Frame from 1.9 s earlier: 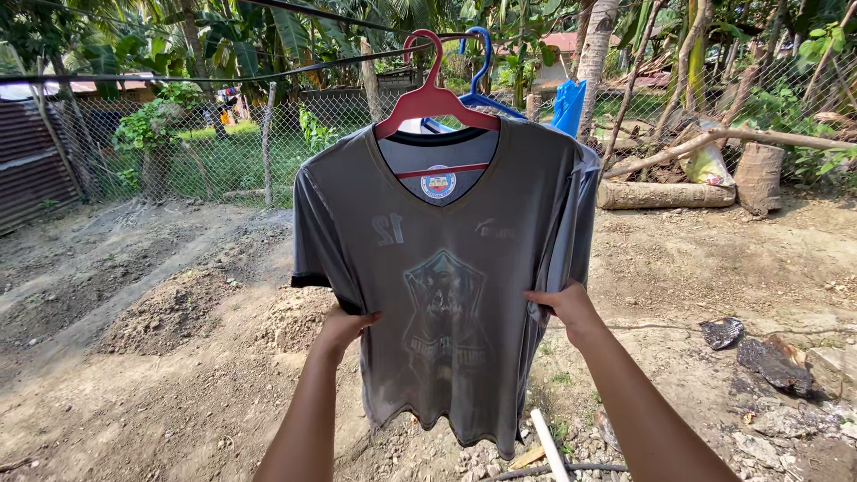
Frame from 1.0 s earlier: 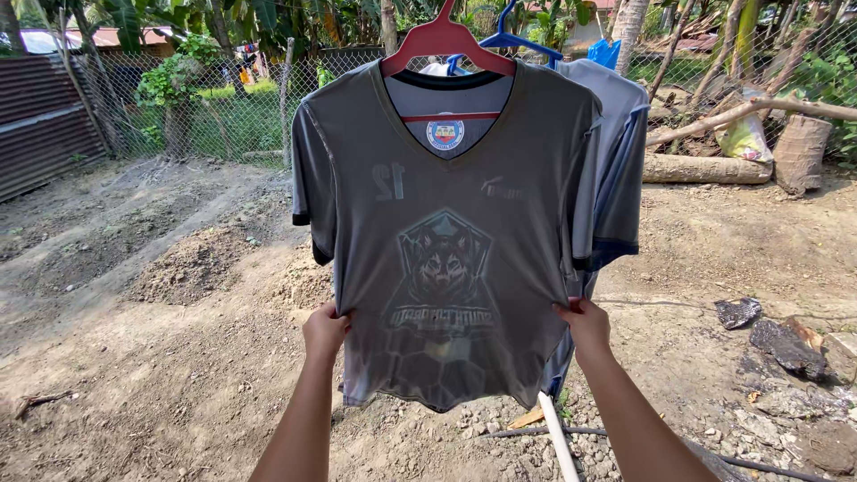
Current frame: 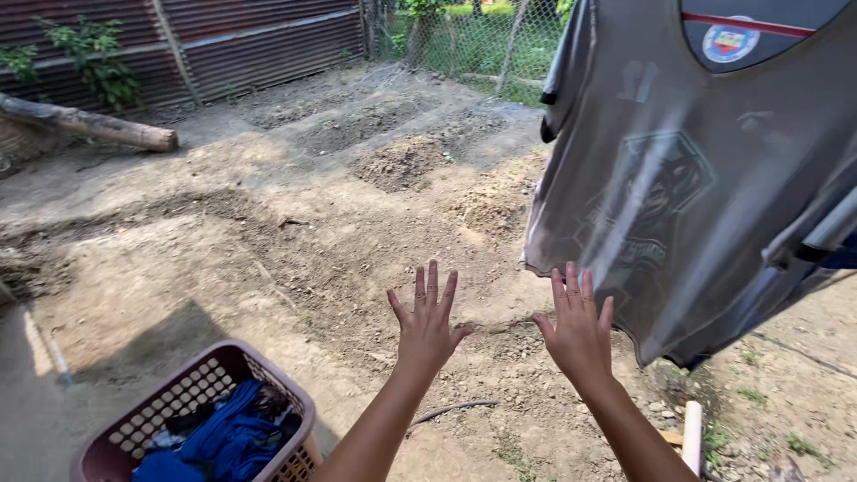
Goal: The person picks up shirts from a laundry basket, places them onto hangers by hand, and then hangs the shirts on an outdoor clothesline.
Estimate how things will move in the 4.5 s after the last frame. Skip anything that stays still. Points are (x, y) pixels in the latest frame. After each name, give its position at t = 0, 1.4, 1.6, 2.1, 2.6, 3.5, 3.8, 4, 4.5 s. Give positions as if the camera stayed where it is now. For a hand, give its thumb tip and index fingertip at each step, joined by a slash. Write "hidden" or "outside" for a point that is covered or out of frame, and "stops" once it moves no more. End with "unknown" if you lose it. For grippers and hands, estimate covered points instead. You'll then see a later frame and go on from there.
blue T-shirt with black stripe: (221, 439) (221, 439) (221, 439) (208, 442) (204, 429) (173, 385) (170, 388) (177, 379) (195, 335)
left hand: (473, 330)/(452, 271) (213, 463)/(160, 422) outside/(181, 447) outside (133, 423)/(137, 430) (100, 388)/(97, 366) (89, 362)/(97, 333) (114, 373)/(61, 347) (141, 372)/(134, 370)
right hand: (533, 316)/(556, 270) (220, 449)/(205, 398) (246, 469)/(222, 428) (237, 447)/(240, 434) (179, 372)/(188, 366) (182, 314)/(172, 305) (148, 355)/(134, 330) (138, 315)/(130, 313) (209, 266)/(196, 268)

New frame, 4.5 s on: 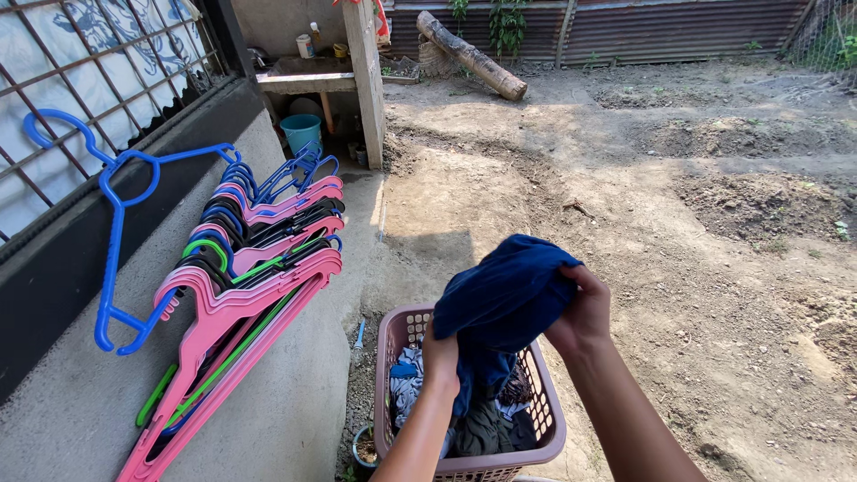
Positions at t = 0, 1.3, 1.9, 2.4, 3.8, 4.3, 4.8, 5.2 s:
blue T-shirt with black stripe: (498, 305) (453, 337) (477, 343) (526, 347) (487, 318) (485, 334) (464, 338) (448, 325)
left hand: (456, 315)/(447, 304) (424, 303)/(466, 310) (462, 320)/(451, 301) (551, 349)/(556, 331) (446, 293)/(437, 292) (433, 312)/(438, 313) (485, 268)/(475, 257) (453, 227)/(467, 231)
right hand: (563, 267)/(548, 261) (454, 340)/(461, 317) (514, 309)/(497, 307) (502, 286)/(496, 295) (526, 262)/(515, 277) (536, 220)/(535, 245) (488, 262)/(470, 235) (486, 281)/(486, 258)

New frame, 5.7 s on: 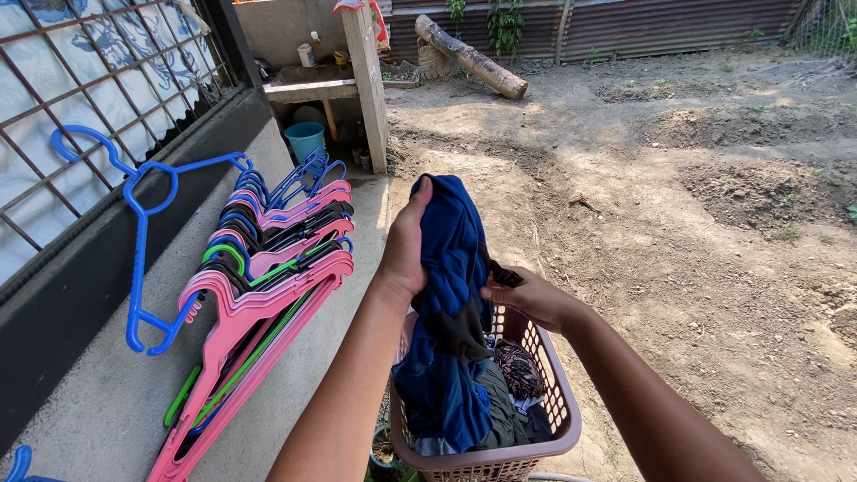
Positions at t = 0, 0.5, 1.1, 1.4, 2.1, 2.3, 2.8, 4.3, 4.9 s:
blue T-shirt with black stripe: (449, 308) (484, 299) (466, 342) (460, 351) (385, 391) (372, 391) (359, 400) (431, 353) (494, 344)
pink plastic hanger: (246, 315) (246, 315) (246, 315) (246, 315) (240, 322) (239, 322) (232, 331) (459, 254) (546, 251)
left hand: (427, 182)/(450, 194) (397, 235)/(399, 228) (431, 301)/(423, 282) (422, 291)/(412, 287) (295, 333)/(210, 335) (283, 333)/(196, 335) (277, 344)/(218, 316) (415, 250)/(409, 240) (467, 289)/(480, 278)
right hand: (481, 291)/(484, 289) (550, 233)/(543, 222) (507, 267)/(498, 256) (493, 279)/(482, 272) (320, 308)/(312, 298) (290, 313)/(273, 295) (265, 325)/(244, 298) (454, 262)/(459, 248) (524, 264)/(540, 264)

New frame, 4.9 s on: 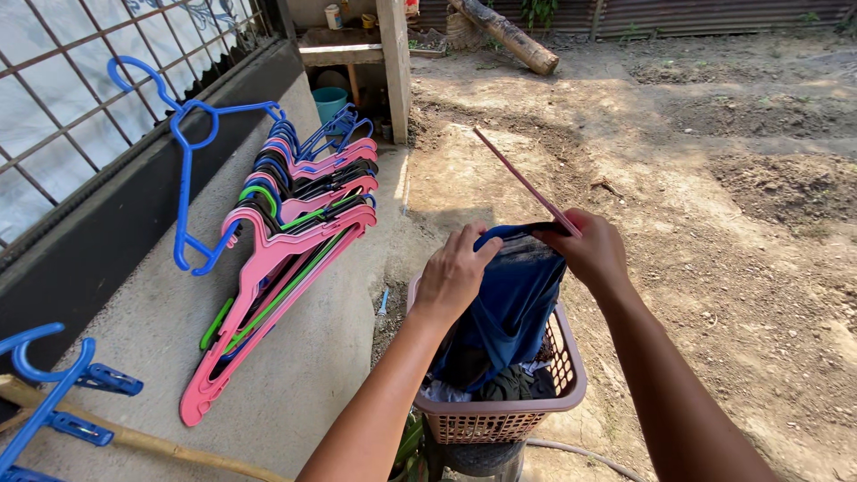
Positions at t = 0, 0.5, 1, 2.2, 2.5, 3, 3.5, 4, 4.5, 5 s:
blue T-shirt with black stripe: (502, 311) (508, 314) (477, 325) (473, 333) (474, 343) (458, 341) (471, 322) (488, 321) (484, 303) (492, 306)
pink plastic hanger: (562, 222) (561, 243) (586, 247) (529, 281) (520, 269) (499, 251) (476, 262) (517, 256) (489, 228) (509, 222)
left hand: (480, 256)/(494, 246) (470, 261)/(476, 244) (420, 270)/(441, 246) (507, 296)/(496, 278) (485, 291)/(476, 279) (469, 279)/(462, 263) (439, 283)/(431, 274) (470, 271)/(466, 258) (442, 251)/(437, 235) (458, 246)/(456, 231)
right hand: (539, 236)/(554, 237) (541, 263)/(551, 259) (587, 239)/(592, 256) (527, 279)/(527, 293) (538, 272)/(559, 266) (498, 331)/(505, 325) (600, 273)/(591, 268) (568, 253)/(561, 249) (611, 224)/(602, 221) (551, 239)/(545, 216)

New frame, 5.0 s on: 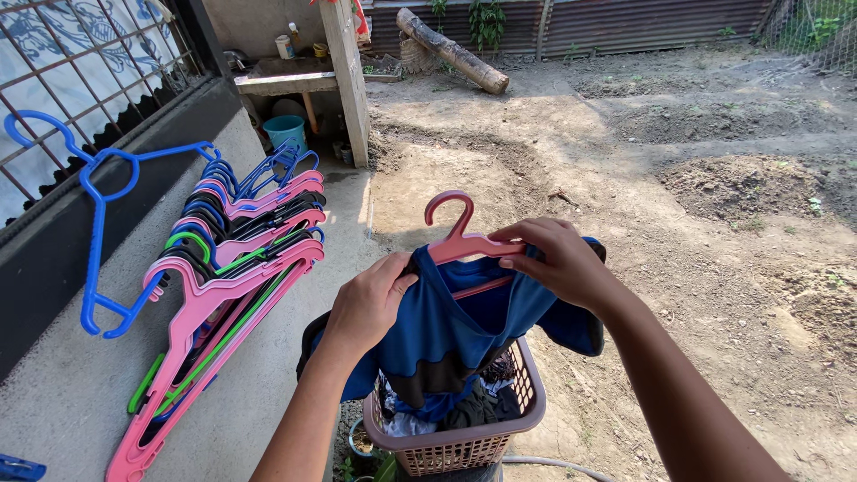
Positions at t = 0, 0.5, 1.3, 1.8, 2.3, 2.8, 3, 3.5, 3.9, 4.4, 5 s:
blue T-shirt with black stripe: (453, 335) (476, 317) (628, 354) outside outside outside outside outside outside outside outside
pink plastic hanger: (462, 248) (490, 206) (735, 189) outside outside outside outside outside outside outside hidden
left hand: (414, 277)/(411, 261) (400, 264)/(391, 246) (529, 226)/(544, 193) (806, 274)/(849, 239) outside outside outside outside outside outside unknown
right hand: (504, 262)/(496, 240) (533, 209)/(530, 200) (803, 217)/(792, 211) outside outside outside outside outside outside unknown

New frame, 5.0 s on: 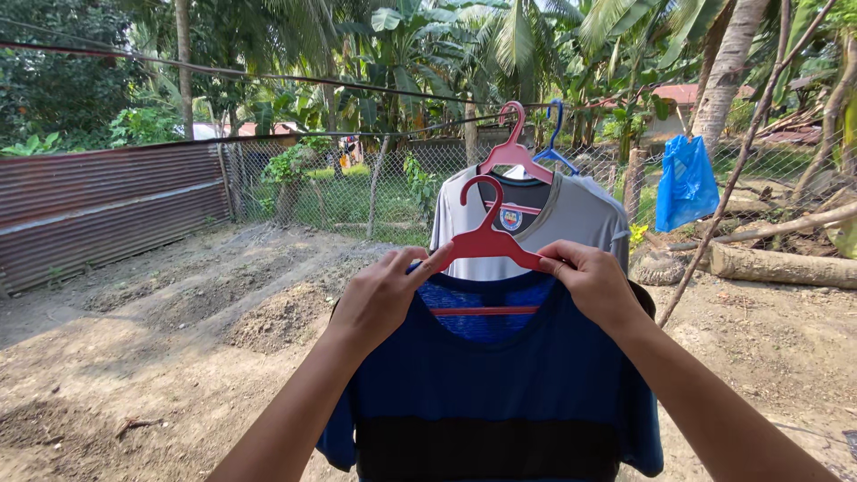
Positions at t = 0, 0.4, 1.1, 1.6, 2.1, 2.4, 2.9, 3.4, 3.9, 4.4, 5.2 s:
blue T-shirt with black stripe: (489, 395) (495, 332) (503, 294) (500, 310) (503, 310) (513, 314) (521, 317) (501, 334) (487, 344) (480, 361) (483, 373)
pink plastic hanger: (485, 245) (484, 190) (490, 144) (486, 150) (487, 149) (486, 163) (491, 153) (488, 192) (472, 185) (481, 194) (494, 200)
left hand: (406, 277)/(449, 242) (423, 212)/(455, 172) (440, 154)/(465, 122) (446, 157)/(464, 115) (448, 160)/(462, 121) (453, 158)/(457, 125) (460, 158)/(458, 128) (469, 174)/(478, 140) (409, 209)/(418, 188) (416, 209)/(415, 206) (405, 350)/(398, 344)
right hand: (543, 261)/(538, 256) (541, 202)/(541, 201) (537, 156)/(540, 159) (532, 164)/(535, 167) (531, 159)/(537, 165) (531, 173)/(540, 174) (533, 163)/(540, 167) (528, 210)/(537, 202) (550, 220)/(552, 207) (571, 235)/(577, 221) (568, 382)/(593, 367)

